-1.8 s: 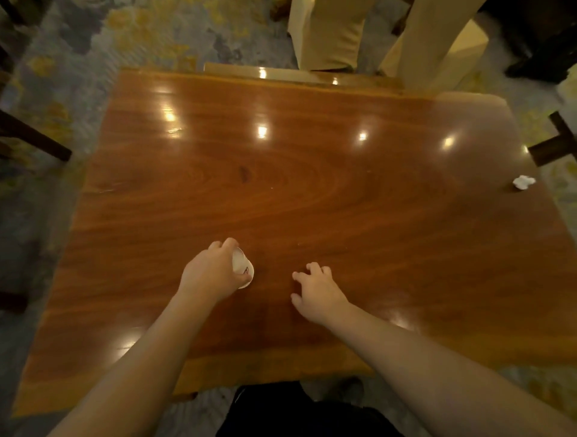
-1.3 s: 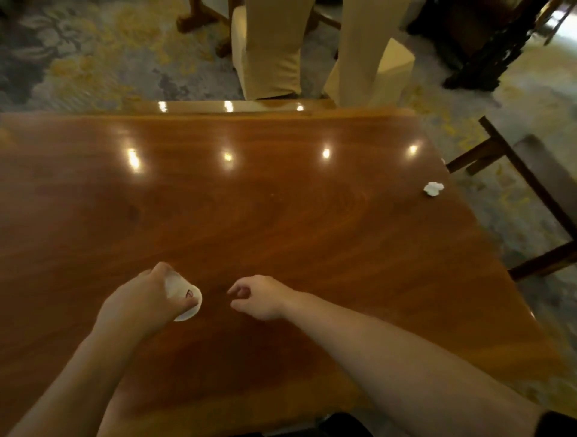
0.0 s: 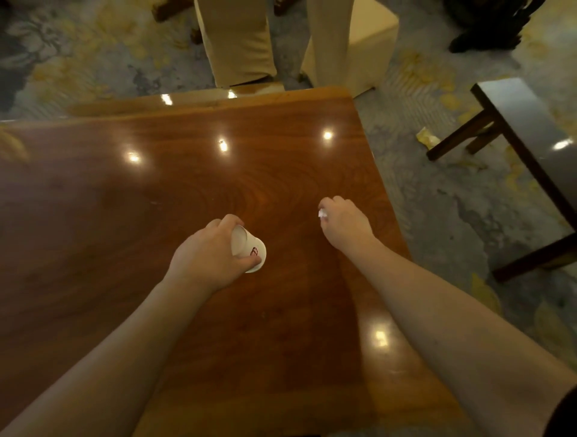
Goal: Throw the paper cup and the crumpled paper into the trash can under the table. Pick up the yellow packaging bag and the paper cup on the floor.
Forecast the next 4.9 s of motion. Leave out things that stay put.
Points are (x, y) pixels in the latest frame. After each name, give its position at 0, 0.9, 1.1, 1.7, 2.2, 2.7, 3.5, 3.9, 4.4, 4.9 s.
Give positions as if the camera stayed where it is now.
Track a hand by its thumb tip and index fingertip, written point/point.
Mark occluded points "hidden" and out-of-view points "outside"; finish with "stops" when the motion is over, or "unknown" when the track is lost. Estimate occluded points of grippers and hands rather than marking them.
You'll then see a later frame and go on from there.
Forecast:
white paper cup with red logo: (248, 249) (237, 406) (260, 421) (339, 421) (333, 373) (334, 371) (334, 371) hidden hidden hidden
crumpled white paper: (323, 214) outside outside outside (381, 388) (352, 371) (352, 371) hidden hidden hidden
left hand: (259, 256)/(241, 223) outside outside outside (365, 422)/(348, 398) (361, 419)/(346, 395) outside outside outside/(569, 114) (481, 64)/(476, 61)
right hand: (326, 212)/(322, 205) outside outside outside (400, 426)/(401, 419) (391, 422)/(392, 407) outside outside outside (518, 56)/(517, 57)

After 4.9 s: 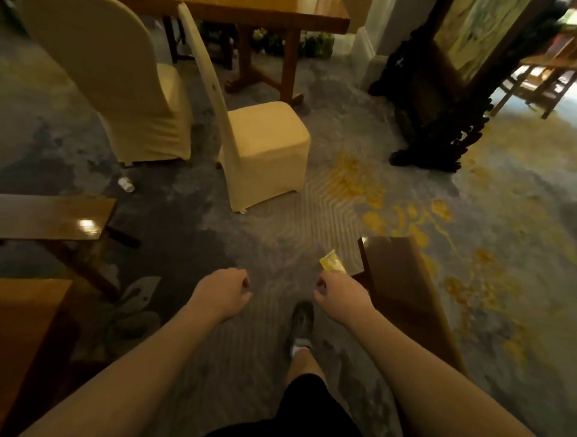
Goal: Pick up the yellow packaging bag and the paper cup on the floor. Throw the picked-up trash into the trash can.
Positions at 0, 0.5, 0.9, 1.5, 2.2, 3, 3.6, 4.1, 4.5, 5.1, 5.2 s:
yellow packaging bag: (333, 263) (333, 263) (333, 263) (331, 264) (273, 242) (158, 157) (159, 161) (150, 175) (136, 163) (13, 78) outside
white paper cup with red print: (126, 185) (126, 185) (126, 185) (126, 185) (126, 185) (126, 185) (126, 185) (128, 183) (108, 178) outside outside
left hand: (254, 295)/(249, 289) (278, 212)/(273, 212) (271, 231)/(268, 230) (266, 263)/(263, 255) (232, 235)/(226, 237) (130, 167)/(125, 175) (129, 174)/(122, 176) (134, 182)/(119, 187) (115, 175)/(106, 183) outside outside
right hand: (314, 290)/(318, 287) (321, 219)/(323, 220) (319, 248)/(323, 249) (326, 267)/(330, 265) (268, 243)/(271, 243) (162, 156)/(160, 158) (162, 160)/(162, 160) (153, 175)/(153, 175) (139, 162)/(139, 162) (34, 80)/(29, 79) (18, 69)/(11, 61)

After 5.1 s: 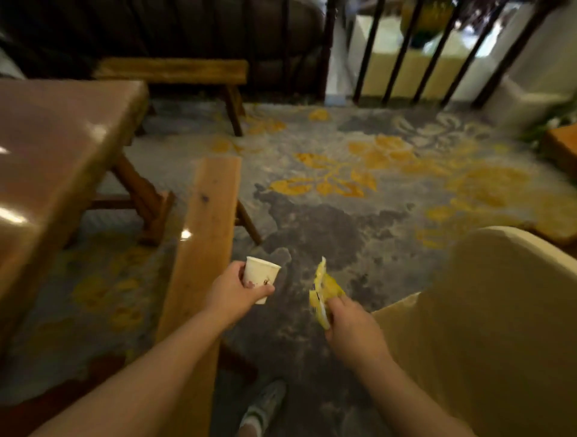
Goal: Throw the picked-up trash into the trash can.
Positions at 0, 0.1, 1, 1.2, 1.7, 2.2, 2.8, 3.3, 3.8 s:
yellow packaging bag: (324, 293) (295, 301) hidden hidden hidden outside outside outside outside
white paper cup with red print: (260, 278) (216, 299) hidden hidden hidden outside outside outside outside
left hand: (273, 289)/(253, 268) (231, 309)/(204, 282) unknown
right hand: (331, 324)/(328, 319) (305, 334)/(303, 333) unknown

